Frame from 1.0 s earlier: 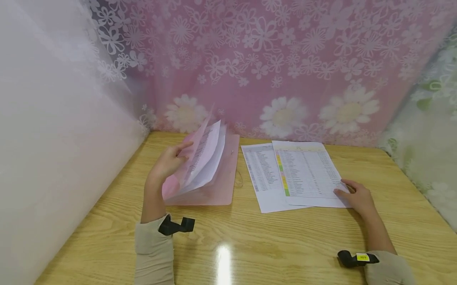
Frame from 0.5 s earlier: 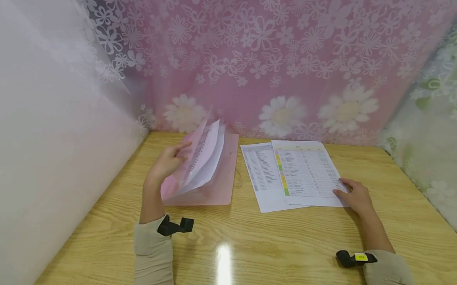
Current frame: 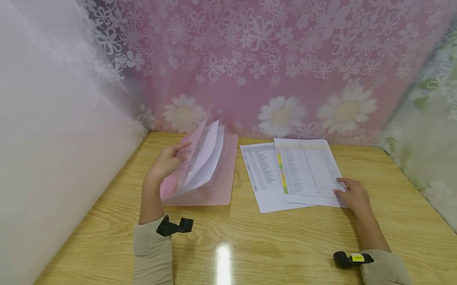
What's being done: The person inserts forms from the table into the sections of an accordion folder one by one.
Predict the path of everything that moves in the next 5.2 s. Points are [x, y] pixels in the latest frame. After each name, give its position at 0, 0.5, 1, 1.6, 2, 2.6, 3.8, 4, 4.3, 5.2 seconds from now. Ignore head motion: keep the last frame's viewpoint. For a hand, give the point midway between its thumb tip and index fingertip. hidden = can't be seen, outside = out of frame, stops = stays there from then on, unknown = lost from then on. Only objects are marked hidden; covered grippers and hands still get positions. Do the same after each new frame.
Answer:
form with yellow and green markings: [308, 171] [309, 172] [310, 171] [307, 165] [298, 162] [287, 157] [266, 158] [263, 158] [258, 157] [241, 157]
right hand: [340, 185] [342, 185] [343, 183] [341, 176] [333, 172] [322, 167] [304, 166] [300, 166] [293, 164] [275, 164]

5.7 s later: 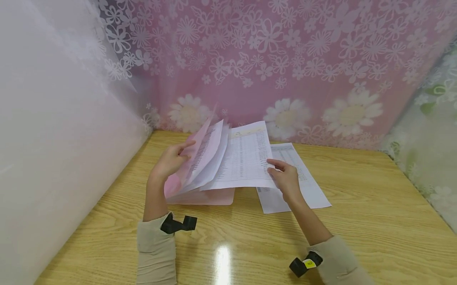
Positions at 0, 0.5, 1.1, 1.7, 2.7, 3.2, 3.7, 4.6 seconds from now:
form with yellow and green markings: [239, 158] [232, 159] [226, 162] [227, 162] [224, 165] [224, 167] [221, 172] hidden
right hand: [272, 165] [265, 166] [256, 170] [257, 163] [243, 160] [234, 162] [227, 164] [236, 162]

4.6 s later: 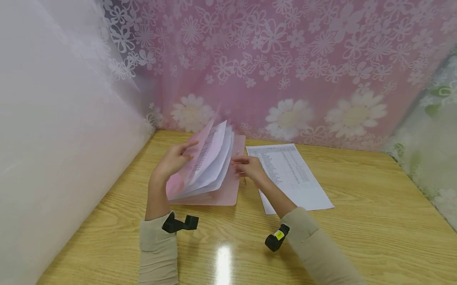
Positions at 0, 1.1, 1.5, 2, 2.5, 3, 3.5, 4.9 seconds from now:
white form with gray table: [286, 176] [286, 176] [286, 176] [286, 176] [287, 178] [288, 179] [293, 175] [290, 160]
right hand: [239, 162] [297, 166] [313, 173] [318, 179] [317, 180] [317, 183] [317, 185] [316, 170]

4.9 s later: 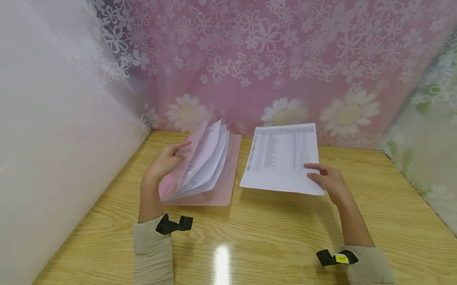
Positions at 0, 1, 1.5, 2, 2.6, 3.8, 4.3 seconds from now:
white form with gray table: [283, 158] [268, 158] [256, 163] [250, 166] [240, 164] [226, 167] [226, 168]
right hand: [311, 168] [293, 170] [282, 173] [279, 175] [268, 172] [245, 170] [238, 169]

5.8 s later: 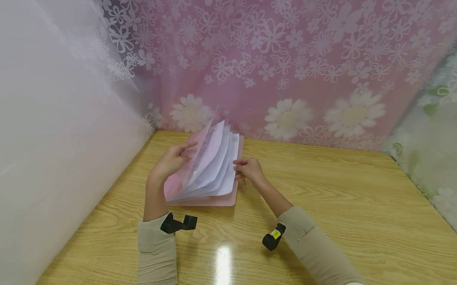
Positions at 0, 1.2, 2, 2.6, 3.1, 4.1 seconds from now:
left hand: [199, 150] [202, 150] [216, 158] [234, 176] [240, 185] unknown
right hand: [238, 165] [239, 165] [245, 188] stops

